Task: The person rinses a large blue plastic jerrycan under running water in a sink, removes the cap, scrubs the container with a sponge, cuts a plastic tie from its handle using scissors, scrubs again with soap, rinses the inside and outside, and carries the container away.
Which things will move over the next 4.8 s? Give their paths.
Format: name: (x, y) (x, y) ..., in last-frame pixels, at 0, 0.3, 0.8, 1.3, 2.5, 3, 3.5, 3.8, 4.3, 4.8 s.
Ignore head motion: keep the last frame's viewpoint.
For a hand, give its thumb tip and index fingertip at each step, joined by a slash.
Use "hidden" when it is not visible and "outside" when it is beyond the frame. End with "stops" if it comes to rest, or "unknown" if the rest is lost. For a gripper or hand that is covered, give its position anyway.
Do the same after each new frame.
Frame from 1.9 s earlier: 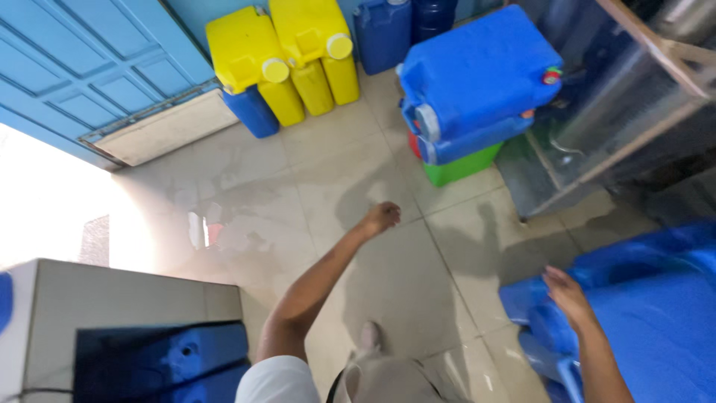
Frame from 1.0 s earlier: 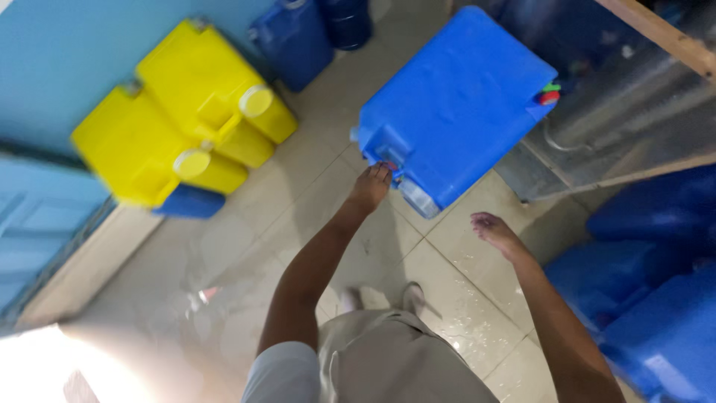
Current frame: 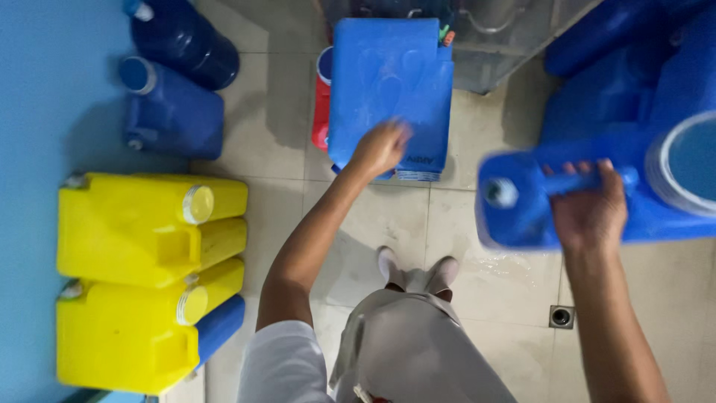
blue jerrycan with teal cap: (599, 190) (554, 249) (513, 229) (459, 214) (299, 254) (273, 225) (369, 237) (571, 277) outside outside
blue jerrycan with pink tie on handle: (392, 95) (390, 99) (299, 158) (278, 286) (251, 341) (258, 370) (277, 308) (355, 240) (608, 240) (667, 270)
large blue screw cap: (418, 175) (418, 182) (335, 130) (257, 252) (217, 324) (222, 357) (253, 291) (390, 226) outside outside
left hand: (403, 150)/(409, 137) (384, 172)/(386, 164) (296, 181)/(282, 170) (259, 302)/(247, 301) (240, 354)/(232, 346) (248, 385)/(246, 380) (277, 314)/(270, 311) (372, 257)/(367, 253) (659, 262)/(644, 240) (713, 293)/(703, 273)
right hand: (607, 167)/(596, 168) (571, 244)/(567, 247) (518, 226)/(520, 230) (469, 199)/(465, 208) (304, 252)/(295, 217) (304, 202)/(311, 191) (405, 228)/(413, 217) (568, 281)/(589, 266) outside outside

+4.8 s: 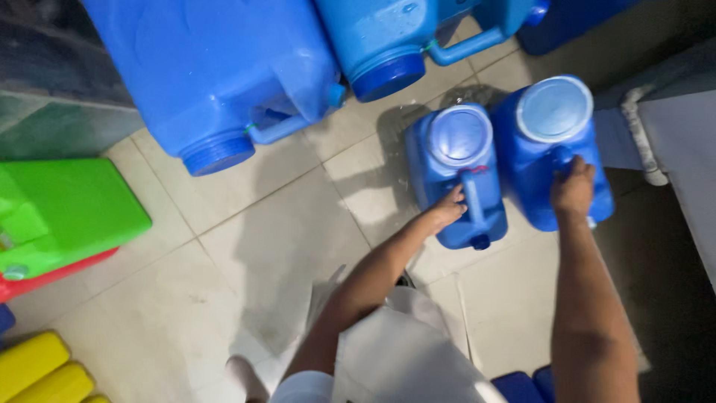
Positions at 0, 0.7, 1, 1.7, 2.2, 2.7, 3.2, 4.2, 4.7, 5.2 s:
blue jerrycan with teal cap: (554, 154) hidden hidden hidden (575, 163) stops
blue jerrycan with pink tie on handle: (456, 177) (459, 163) (459, 163) (459, 163) (459, 163) (459, 163) (440, 153) outside outside outside
red jerrycan: (45, 278) (45, 278) (45, 278) (89, 250) (229, 236) (302, 214) (315, 222) hidden hidden hidden
green jerrycan with white labels: (67, 218) (67, 218) (67, 218) (135, 217) (318, 232) (373, 211) (406, 199) (406, 199) hidden hidden
large blue screw cap: (459, 134) hidden hidden hidden (455, 137) (455, 137) (468, 136) outside hidden outside
left hand: (473, 196)/(465, 174) (65, 275)/(64, 265) outside (108, 262)/(107, 249) (241, 258)/(241, 243) (309, 214)/(287, 193) (500, 164)/(488, 151) unknown
right hand: (551, 160)/(579, 141) (281, 193)/(290, 175) (46, 233)/(67, 222) (139, 239)/(155, 222) (316, 250)/(337, 237) (368, 231)/(393, 201) (586, 289)/(585, 276) outside outside outside

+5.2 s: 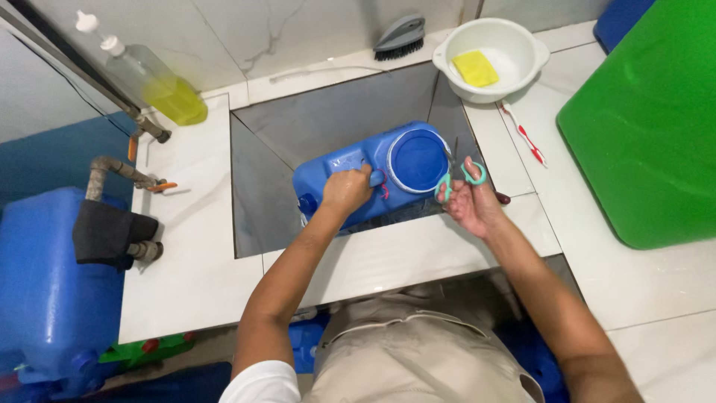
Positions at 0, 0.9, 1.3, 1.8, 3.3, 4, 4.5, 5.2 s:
blue jerrycan with pink tie on handle: (369, 177) (375, 186) (374, 185) (373, 190) (377, 194) (356, 164) (335, 172) (344, 164)
teal-handled scissors: (459, 175) (457, 190) (492, 158) (438, 149) (406, 144) (343, 117) (460, 119) (395, 180)
large blue screw cap: (418, 160) (432, 180) (425, 187) (419, 181) (419, 183) (366, 97) (309, 122) (285, 112)
white plastic cap seal: (390, 162) (404, 179) (398, 186) (393, 185) (397, 193) (391, 103) (423, 85) hidden
left hand: (369, 184)/(364, 177) (379, 198)/(376, 192) (376, 205)/(373, 201) (367, 200)/(364, 194) (371, 207)/(369, 200) (346, 149)/(343, 154) (300, 161)/(293, 163) (335, 115)/(336, 120)
right hand: (466, 163)/(448, 187) (475, 178)/(445, 197) (478, 162)/(477, 166) (446, 162)/(453, 148) (421, 150)/(417, 137) (341, 134)/(340, 126) (460, 129)/(464, 119) (393, 176)/(391, 193)

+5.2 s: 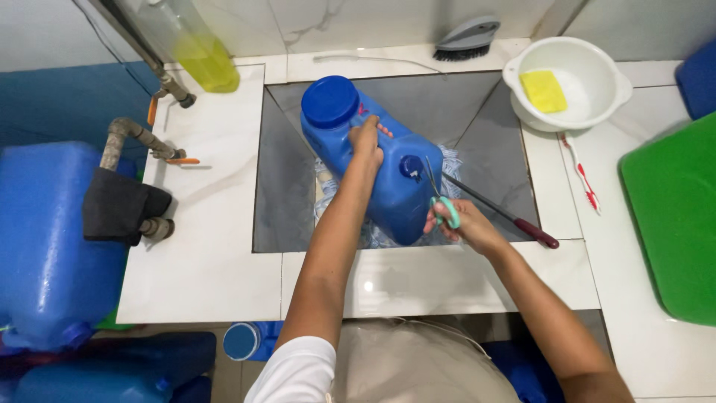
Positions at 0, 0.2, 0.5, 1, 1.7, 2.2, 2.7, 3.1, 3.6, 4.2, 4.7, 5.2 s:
blue jerrycan with pink tie on handle: (375, 162) (386, 163) (406, 171) (410, 184) (432, 193) (434, 188) (424, 190) (436, 208) (433, 200) (433, 200) (433, 200) (440, 199)
teal-handled scissors: (441, 201) (463, 160) (483, 104) (466, 144) (481, 158) (490, 157) (650, 136) (615, 165) (567, 200) (575, 229) stops
large blue screw cap: (330, 101) (353, 101) (454, 126) (469, 158) (495, 185) (497, 169) (568, 161) (547, 164) (494, 234) (498, 208) (221, 151) (227, 146)
translucent inner lid: hidden hidden hidden hidden hidden hidden (634, 307) (634, 307) (575, 297) (537, 255) (257, 139) hidden
yellow sponge: (544, 91) (544, 91) (544, 91) (544, 91) (544, 91) (544, 91) (544, 91) (544, 91) (544, 91) (544, 91) (548, 90) (496, 149)
left hand: (379, 110)/(379, 116) (407, 121)/(406, 123) (421, 170)/(413, 168) (417, 189)/(417, 176) (427, 193)/(423, 187) (433, 187)/(428, 182) (416, 188)/(417, 181) (437, 221)/(449, 186) (492, 215)/(486, 200) (485, 194)/(476, 174) (203, 144)/(208, 157) (456, 235)/(436, 217)
right hand: (437, 196)/(429, 211) (444, 169)/(469, 166) (448, 111)/(489, 101) (447, 158)/(476, 133) (456, 157)/(474, 147) (461, 178)/(501, 139) (610, 153)/(533, 112) (609, 150)/(533, 114) (549, 204)/(551, 209) (561, 121)/(564, 106) (523, 106)/(545, 82) (503, 148)/(494, 136)

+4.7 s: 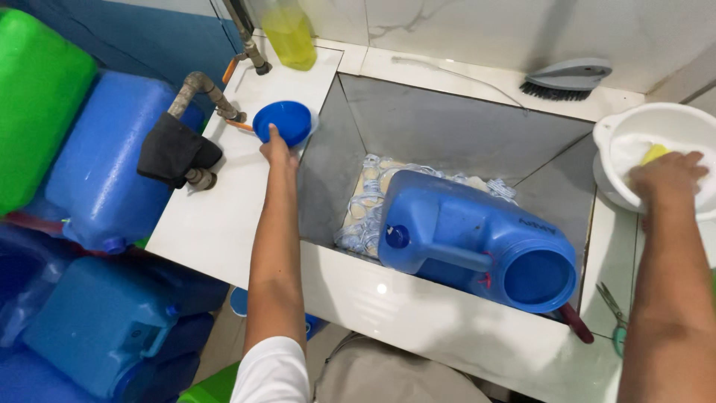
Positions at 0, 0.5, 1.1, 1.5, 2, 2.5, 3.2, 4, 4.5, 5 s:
blue jerrycan with pink tie on handle: (475, 241) (479, 242) (461, 201) (430, 172) (419, 168) (398, 173) (394, 180) (425, 170) (421, 182) (429, 197)
yellow sponge: (654, 157) (565, 206) (534, 163) (446, 159) (404, 187) (378, 217) (444, 211) (456, 98) (483, 135) (439, 119)
left hand: (267, 113)/(269, 126) (485, 284)/(470, 257) (475, 215)/(454, 194) (442, 157)/(423, 163) (396, 141)/(381, 148) (359, 142)/(352, 156) (344, 149)/(342, 168) (393, 154)/(386, 163) (412, 156)/(398, 123) (421, 174)/(422, 143)
right hand: (617, 166)/(655, 145) (574, 208)/(568, 191) (539, 168)/(541, 167) (447, 189)/(444, 178) (402, 209)/(394, 187) (393, 218)/(390, 212) (431, 210)/(438, 204) (467, 115)/(473, 101) (468, 144)/(472, 138) (452, 115)/(454, 113)

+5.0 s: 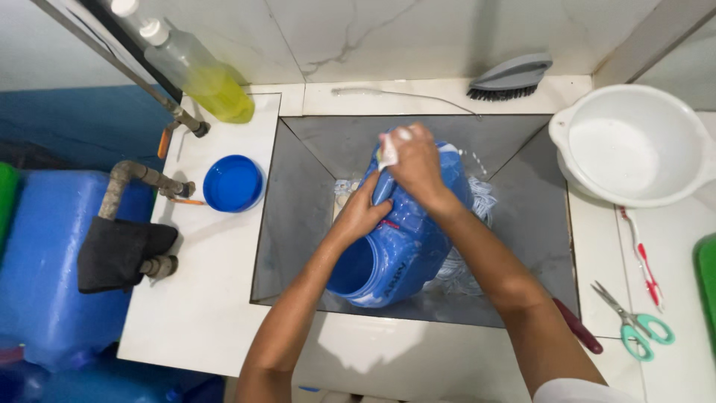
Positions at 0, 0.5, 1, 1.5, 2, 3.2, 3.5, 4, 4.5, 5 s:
blue jerrycan with pink tie on handle: (397, 229) (380, 220) (366, 226) (385, 204) (400, 206) (401, 211) (394, 209) (387, 205) (394, 204) (395, 205)
yellow sponge: (387, 150) (424, 154) (420, 166) (418, 169) (414, 172) (471, 135) (445, 122) (392, 146) (362, 84) (402, 150)
orange valve lever: (164, 143) (164, 143) (164, 143) (164, 143) (164, 143) (170, 129) (158, 127) stops
left hand: (386, 203)/(379, 170) (356, 197)/(343, 173) (318, 193)/(311, 182) (367, 173)/(356, 153) (381, 163)/(371, 148) (165, 114)/(173, 128) (197, 117)/(161, 118) (372, 173)/(357, 163) (381, 177)/(367, 169) (392, 196)/(383, 181)
right hand: (401, 137)/(403, 134) (429, 151)/(420, 154) (411, 168)/(412, 164) (367, 189)/(361, 173) (417, 190)/(412, 175) (468, 142)/(480, 131) (449, 135)/(448, 116) (389, 145)/(395, 127) (358, 74)/(360, 67) (353, 135)/(380, 140)

